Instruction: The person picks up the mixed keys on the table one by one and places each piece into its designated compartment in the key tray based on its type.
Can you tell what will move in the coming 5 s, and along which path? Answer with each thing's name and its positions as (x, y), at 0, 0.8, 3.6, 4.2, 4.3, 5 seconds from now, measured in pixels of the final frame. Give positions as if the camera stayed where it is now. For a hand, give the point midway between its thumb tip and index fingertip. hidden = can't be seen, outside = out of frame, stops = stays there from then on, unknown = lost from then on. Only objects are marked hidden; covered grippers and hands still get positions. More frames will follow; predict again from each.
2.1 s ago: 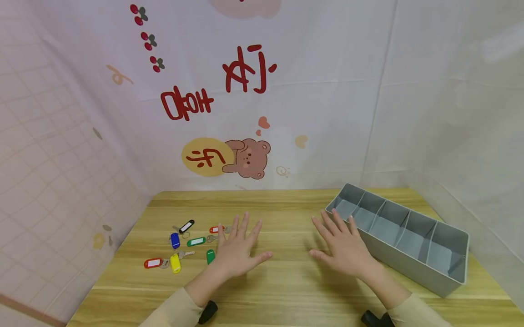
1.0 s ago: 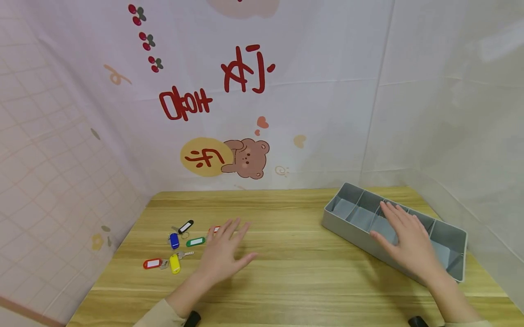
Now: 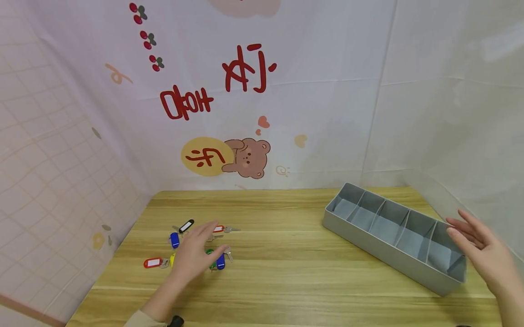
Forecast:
gray five-compartment key tray: (396, 236) (396, 236) (350, 232) (329, 232) (325, 233) (306, 235)
left hand: (223, 236) (203, 233) (157, 251) (160, 258) (161, 258) (164, 262)
right hand: (458, 220) (490, 235) (412, 236) (387, 230) (384, 230) (362, 224)

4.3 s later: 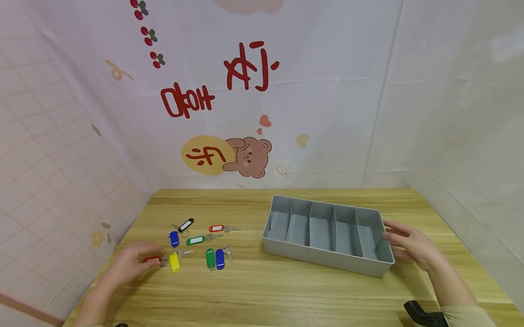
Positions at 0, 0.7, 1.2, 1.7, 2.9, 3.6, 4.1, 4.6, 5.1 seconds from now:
gray five-compartment key tray: (327, 234) (307, 236) (300, 235) stops
key with red tag: (155, 262) (154, 261) (154, 261) (155, 259) (155, 263) (159, 252) (170, 242) (188, 235) (208, 232)
left hand: (160, 258) (164, 261) (166, 262) (166, 262) (162, 255) (160, 243) (170, 233) (188, 227) (207, 224)
right hand: (386, 231) (364, 225) (354, 222) stops

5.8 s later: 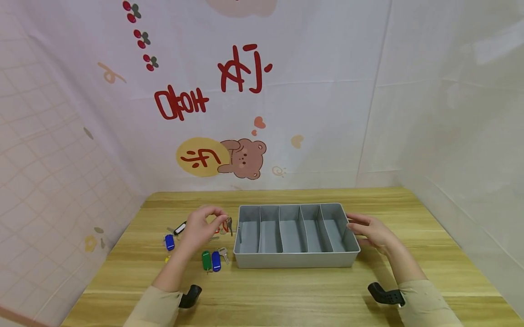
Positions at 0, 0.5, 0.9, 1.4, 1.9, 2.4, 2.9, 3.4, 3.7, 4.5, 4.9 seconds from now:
key with red tag: (227, 226) (244, 221) (260, 219) (280, 219) (299, 224) (316, 225) (329, 224) (335, 223) (335, 221) (335, 216) (334, 216)
left hand: (227, 218) (245, 214) (263, 213) (284, 214) (305, 220) (323, 222) (336, 219) (343, 216) (342, 214) (342, 207) (340, 208)

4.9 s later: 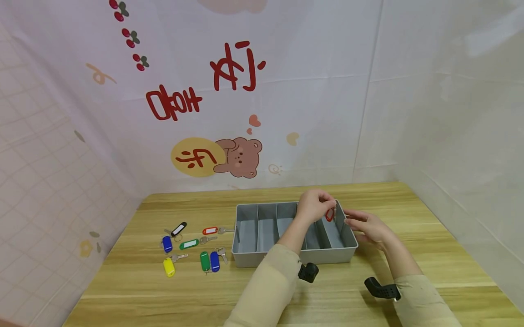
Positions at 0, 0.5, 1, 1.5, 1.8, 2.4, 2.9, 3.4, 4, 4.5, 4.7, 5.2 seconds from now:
left hand: (337, 205) (334, 201) (334, 204) (337, 208) (340, 209) (337, 210) (327, 210) (313, 210) (289, 209) (271, 208) (262, 208) (250, 209)

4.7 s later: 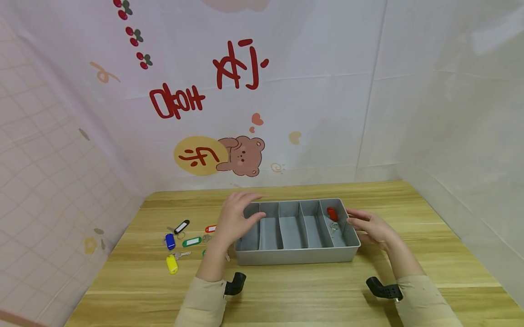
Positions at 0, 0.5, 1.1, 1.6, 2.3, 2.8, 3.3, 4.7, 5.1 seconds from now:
left hand: (265, 207) (252, 207) (239, 208) (230, 211) (222, 219) (221, 226) stops

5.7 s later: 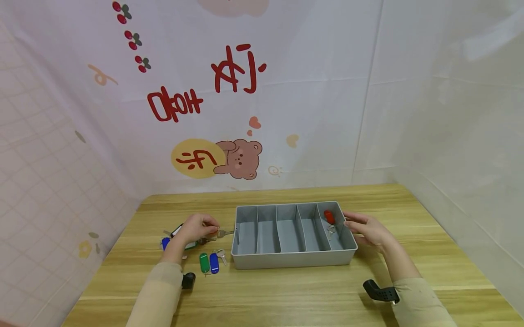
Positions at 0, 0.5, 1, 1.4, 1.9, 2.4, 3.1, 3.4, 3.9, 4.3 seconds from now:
key with red tag: (215, 233) (215, 232) (216, 231) (217, 226) (221, 222) (225, 219) (238, 218) (245, 218) (256, 218) (268, 221)
left hand: (217, 230) (218, 228) (216, 224) (216, 220) (218, 214) (224, 210) (238, 207) (246, 207) (256, 209) (269, 210)

